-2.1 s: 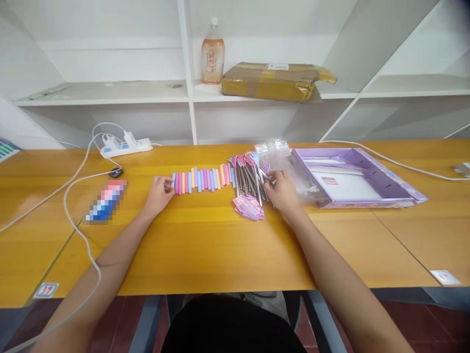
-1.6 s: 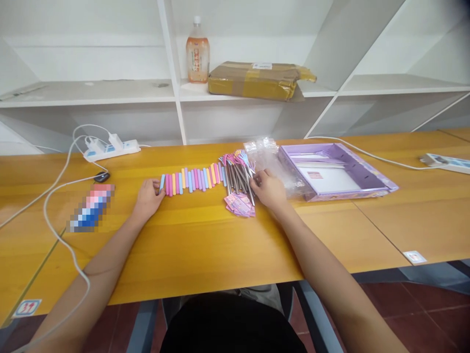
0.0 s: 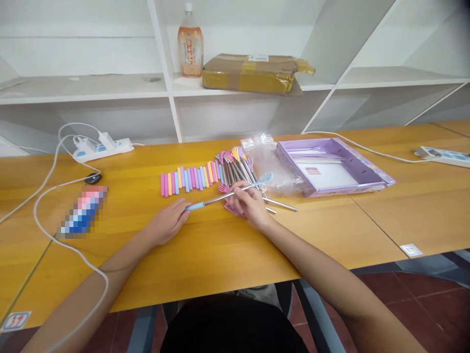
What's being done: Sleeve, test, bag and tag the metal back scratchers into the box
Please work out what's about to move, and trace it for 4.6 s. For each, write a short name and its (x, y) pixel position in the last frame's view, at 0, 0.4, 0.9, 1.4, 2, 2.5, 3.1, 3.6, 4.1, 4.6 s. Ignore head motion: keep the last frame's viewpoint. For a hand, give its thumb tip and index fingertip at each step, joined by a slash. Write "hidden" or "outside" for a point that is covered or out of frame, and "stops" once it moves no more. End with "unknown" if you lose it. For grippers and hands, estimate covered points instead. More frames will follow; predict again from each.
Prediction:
light blue handle sleeve: (195, 207) (195, 206) (193, 206) (190, 204) (188, 205) (194, 211) (197, 215) (198, 218) (199, 219) (198, 212)
metal back scratcher with blue claw: (234, 193) (235, 194) (234, 194) (229, 196) (228, 198) (224, 205) (221, 212) (220, 215) (219, 217) (217, 209)
left hand: (189, 211)/(194, 209) (188, 211)/(192, 209) (187, 210)/(192, 207) (184, 209)/(190, 204) (182, 209)/(187, 205) (188, 215)/(195, 211) (191, 220)/(197, 216) (192, 222)/(198, 218) (193, 223)/(199, 220) (198, 222)/(195, 216)
right hand: (235, 187)/(232, 192) (233, 190)/(230, 194) (244, 185)/(228, 190) (257, 176)/(238, 191) (256, 180)/(235, 198) (243, 190)/(225, 207) (235, 199)/(218, 215) (229, 203)/(215, 222) (227, 205)/(214, 227) (220, 197)/(223, 216)

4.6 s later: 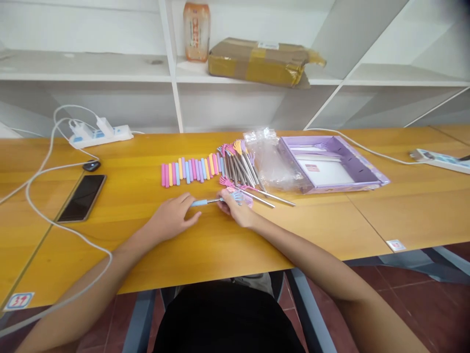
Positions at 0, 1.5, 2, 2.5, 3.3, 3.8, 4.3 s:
light blue handle sleeve: (199, 203) (158, 244) hidden hidden (143, 253) (189, 252) (214, 255)
metal back scratcher with blue claw: (218, 200) (216, 242) (228, 239) (233, 238) (240, 244) (239, 244) (232, 253)
left hand: (198, 212)/(195, 207) (197, 239)/(193, 239) (153, 234)/(147, 241) (133, 237)/(129, 244) (141, 256)/(137, 260) (184, 254)/(184, 256) (204, 256)/(204, 260)
right hand: (222, 188)/(223, 207) (242, 241)/(240, 246) (302, 235)/(298, 238) (328, 233)/(328, 234) (331, 237)/(328, 234) (287, 236)/(281, 235) (249, 250)/(242, 249)

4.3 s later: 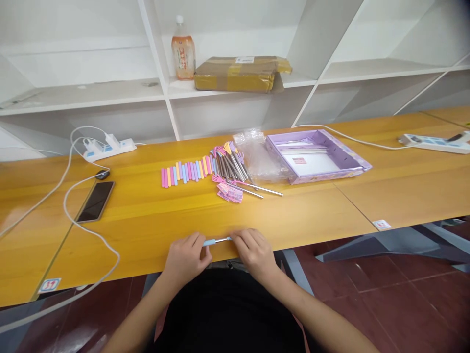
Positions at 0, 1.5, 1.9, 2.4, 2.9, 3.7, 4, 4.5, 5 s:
light blue handle sleeve: (209, 242) (140, 237) (142, 237) (143, 238) (183, 242) (210, 245) (208, 244) (203, 243) (154, 236)
metal back scratcher with blue claw: (223, 239) (222, 226) (221, 226) (224, 227) (226, 233) (220, 241) (220, 241) (219, 239) (219, 226)
left hand: (200, 244)/(199, 247) (137, 237)/(139, 236) (141, 238)/(142, 234) (144, 239)/(142, 236) (180, 246)/(184, 241) (206, 246)/(208, 245) (206, 244)/(207, 245) (202, 243)/(203, 243) (152, 237)/(152, 234)
right hand: (238, 235)/(232, 235) (305, 217)/(299, 214) (307, 216)/(302, 214) (310, 218)/(307, 216) (276, 224)/(270, 222) (239, 241)/(233, 246) (236, 240)/(230, 239) (241, 232)/(236, 232) (292, 216)/(284, 213)

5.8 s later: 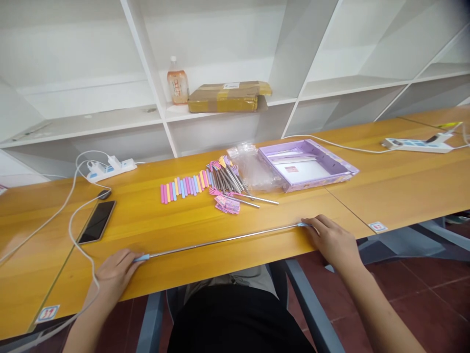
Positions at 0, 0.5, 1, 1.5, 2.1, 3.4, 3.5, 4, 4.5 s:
light blue handle sleeve: (142, 258) (143, 256) (164, 254) (194, 251) (210, 252) (208, 247) (207, 247) (203, 250) (208, 249)
metal back scratcher with blue claw: (224, 240) (224, 239) (225, 240) (221, 246) (220, 250) (223, 243) (222, 242) (204, 224) (213, 227)
clear plastic bag: hidden hidden hidden hidden hidden (252, 165) (250, 164) (205, 209) (186, 232)
left hand: (142, 259)/(141, 256) (139, 259)/(142, 254) (156, 260)/(163, 253) (186, 254)/(192, 247) (209, 254)/(212, 250) (205, 249)/(209, 246) (205, 249)/(209, 242) (211, 252)/(215, 241) (215, 257)/(217, 264)
right hand: (307, 223)/(304, 221) (306, 223)/(302, 220) (296, 229)/(291, 229) (258, 242)/(250, 243) (240, 249)/(234, 256) (267, 170)/(268, 168) (270, 166)/(270, 166) (221, 247)/(212, 235) (220, 234)/(216, 229)

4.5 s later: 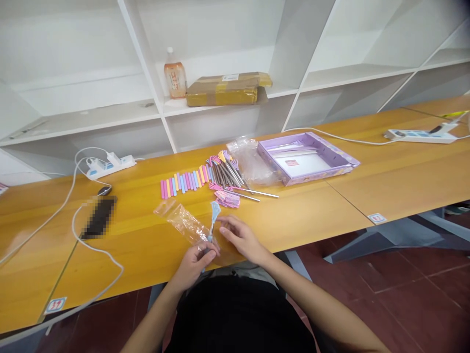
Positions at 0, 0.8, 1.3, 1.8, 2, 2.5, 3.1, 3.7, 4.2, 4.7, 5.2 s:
light blue handle sleeve: (209, 242) hidden hidden (233, 241) (231, 242) (217, 239) (193, 238) (207, 244) (212, 245) (214, 247) (217, 294)
metal back scratcher with blue claw: (213, 222) (223, 236) (218, 240) (214, 237) (211, 237) (192, 233) (172, 225) (188, 227) (192, 228) (201, 226) (214, 256)
clear plastic bag: (187, 227) (161, 231) (173, 231) (171, 227) (177, 227) (161, 225) (175, 227) (184, 223) (187, 223) (197, 218) (215, 264)
left hand: (215, 250)/(218, 257) (181, 230)/(185, 236) (193, 234)/(193, 234) (188, 231)/(185, 231) (198, 236)/(195, 233) (188, 232)/(188, 232) (205, 243)/(204, 241) (219, 254)/(221, 255) (220, 253)/(219, 246) (218, 254)/(222, 246) (204, 235)/(204, 225)
right hand: (221, 228)/(216, 223) (232, 240)/(231, 241) (227, 245)/(225, 244) (235, 244)/(227, 242) (231, 247)/(224, 243) (232, 245)/(228, 240) (227, 249)/(221, 237) (223, 253)/(221, 252) (222, 246)/(220, 238) (220, 248)/(223, 252) (222, 303)/(227, 305)

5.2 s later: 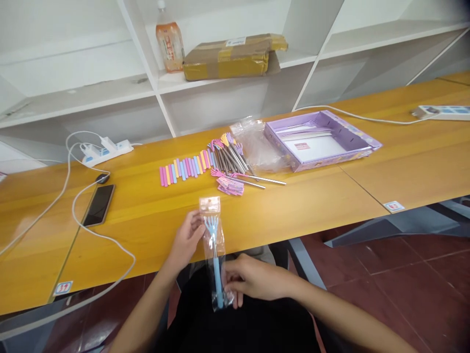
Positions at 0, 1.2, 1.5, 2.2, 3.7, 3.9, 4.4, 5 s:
pink paper tag: hidden hidden hidden (236, 191) (218, 209) (219, 200) (218, 201) (216, 207)
left hand: (204, 225)/(204, 214) (208, 206)/(208, 215) (207, 205)/(208, 213) (207, 205)/(206, 215) (208, 206)/(208, 214) (211, 207)/(212, 210) (218, 212)/(218, 208) (217, 211)/(218, 205)
right hand: (223, 291)/(228, 292) (235, 194)/(238, 186) (236, 193)/(239, 187) (239, 189)/(239, 186) (224, 208)/(221, 208) (223, 201)/(220, 200) (224, 200)/(216, 197) (222, 200)/(218, 201)

